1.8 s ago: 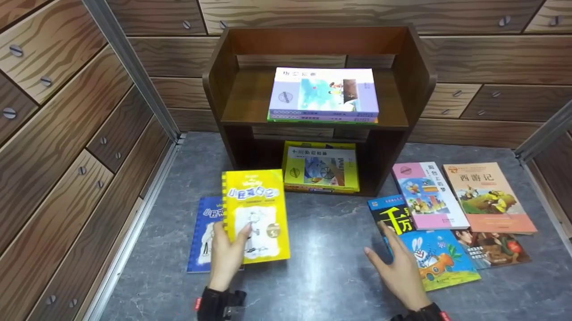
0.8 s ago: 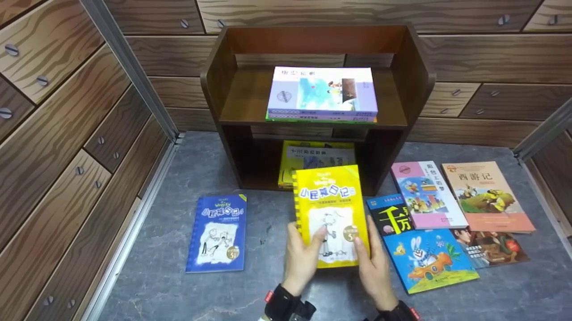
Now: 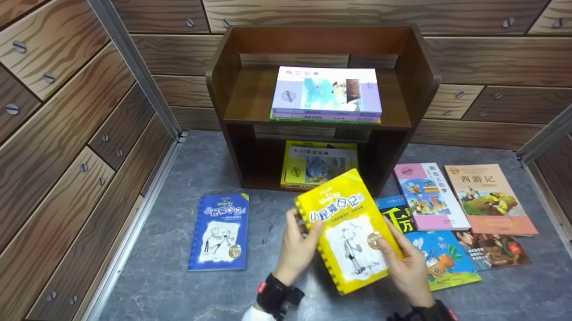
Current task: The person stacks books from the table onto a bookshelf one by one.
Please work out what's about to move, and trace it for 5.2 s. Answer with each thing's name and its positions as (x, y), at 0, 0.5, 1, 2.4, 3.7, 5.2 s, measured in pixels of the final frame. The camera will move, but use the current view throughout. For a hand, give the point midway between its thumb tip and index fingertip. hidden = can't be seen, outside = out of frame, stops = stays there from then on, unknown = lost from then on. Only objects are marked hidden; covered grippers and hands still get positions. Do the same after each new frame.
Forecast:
yellow Wimpy Kid book: (348, 230) (356, 247) (353, 244) (340, 155) (330, 100) (328, 83)
left hand: (324, 217) (333, 214) (328, 213) (291, 156) (300, 117) (292, 104)
right hand: (388, 230) (390, 237) (390, 230) (391, 181) (380, 118) (374, 103)

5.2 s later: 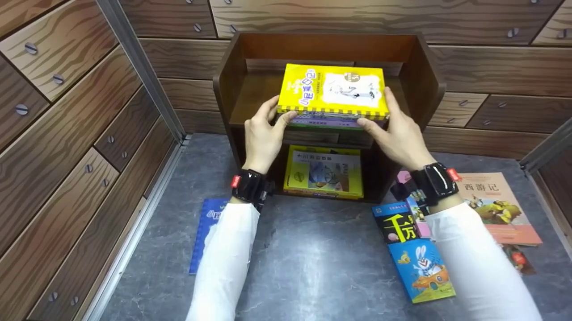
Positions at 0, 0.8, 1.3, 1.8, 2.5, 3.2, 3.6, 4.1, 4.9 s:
pink and white book: (415, 203) (415, 203) (415, 203) (415, 203) (415, 203) (435, 197) (434, 196) (435, 196) (456, 216)
left hand: (297, 110) (296, 111) (296, 112) (292, 139) (302, 222) (315, 249) stops
right hand: (379, 110) (381, 108) (381, 110) (403, 146) (463, 205) (455, 218) (451, 225) (454, 219) (481, 236)

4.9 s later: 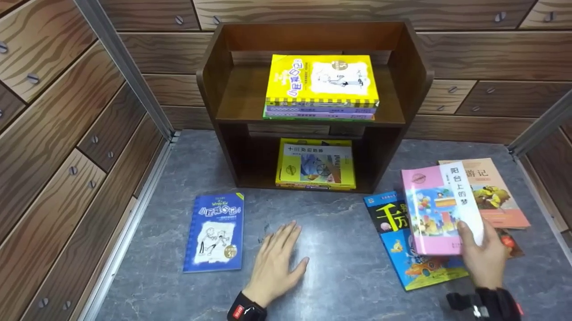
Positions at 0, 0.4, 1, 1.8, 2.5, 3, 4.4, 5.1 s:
pink and white book: (442, 208) (423, 229) (357, 256) (339, 256) (329, 214) (325, 207) (320, 175) (318, 172)
left hand: (311, 244) (315, 242) (319, 230) (308, 229) (294, 205) (295, 201) (301, 185) (301, 181)
right hand: (471, 222) (456, 237) (391, 248) (382, 238) (383, 222) (366, 221) (355, 188) (352, 185)

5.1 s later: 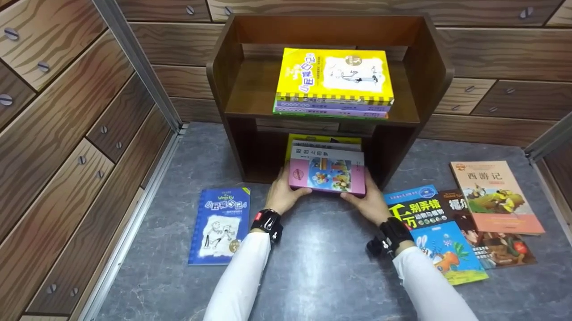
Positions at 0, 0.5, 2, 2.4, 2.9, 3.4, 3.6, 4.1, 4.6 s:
left hand: (308, 178) (309, 177) (308, 184) (308, 186) (304, 175) (307, 186) (311, 198) (328, 227) (330, 232)
right hand: (360, 183) (360, 180) (361, 177) (361, 177) (369, 184) (403, 201) (426, 210) (457, 237) (452, 242)

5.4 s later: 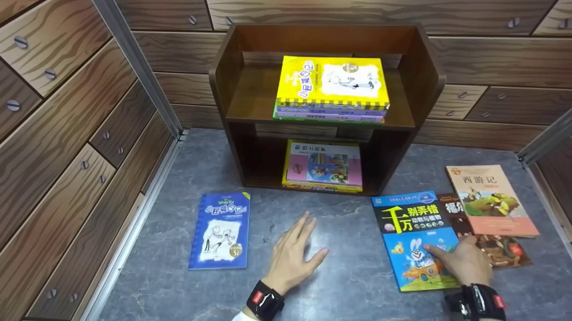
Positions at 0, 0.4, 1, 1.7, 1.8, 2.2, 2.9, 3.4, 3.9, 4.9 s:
blue and black rabbit book: (419, 238) (419, 237) (421, 241) (375, 252) (368, 251) (358, 257) (348, 244) (347, 218) (347, 201) (352, 127)
left hand: (328, 235) (328, 233) (332, 229) (327, 208) (324, 206) (321, 207) (322, 212) (306, 199) (294, 190) (304, 147)
right hand: (446, 249) (450, 237) (468, 233) (416, 229) (407, 228) (390, 230) (391, 229) (410, 232) (407, 231) (418, 159)

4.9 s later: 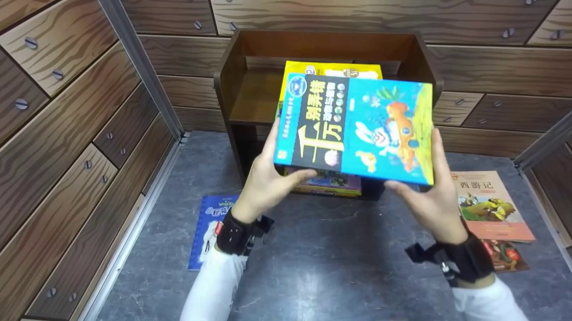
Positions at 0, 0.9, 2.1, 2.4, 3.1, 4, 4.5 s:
blue and black rabbit book: (354, 128) (340, 103) (335, 79) stops
left hand: (306, 149) (302, 124) (304, 98) (303, 96) (302, 95) (287, 103) (295, 144)
right hand: (416, 162) (395, 126) (386, 100) (386, 99) (387, 98) (396, 111) (422, 156)

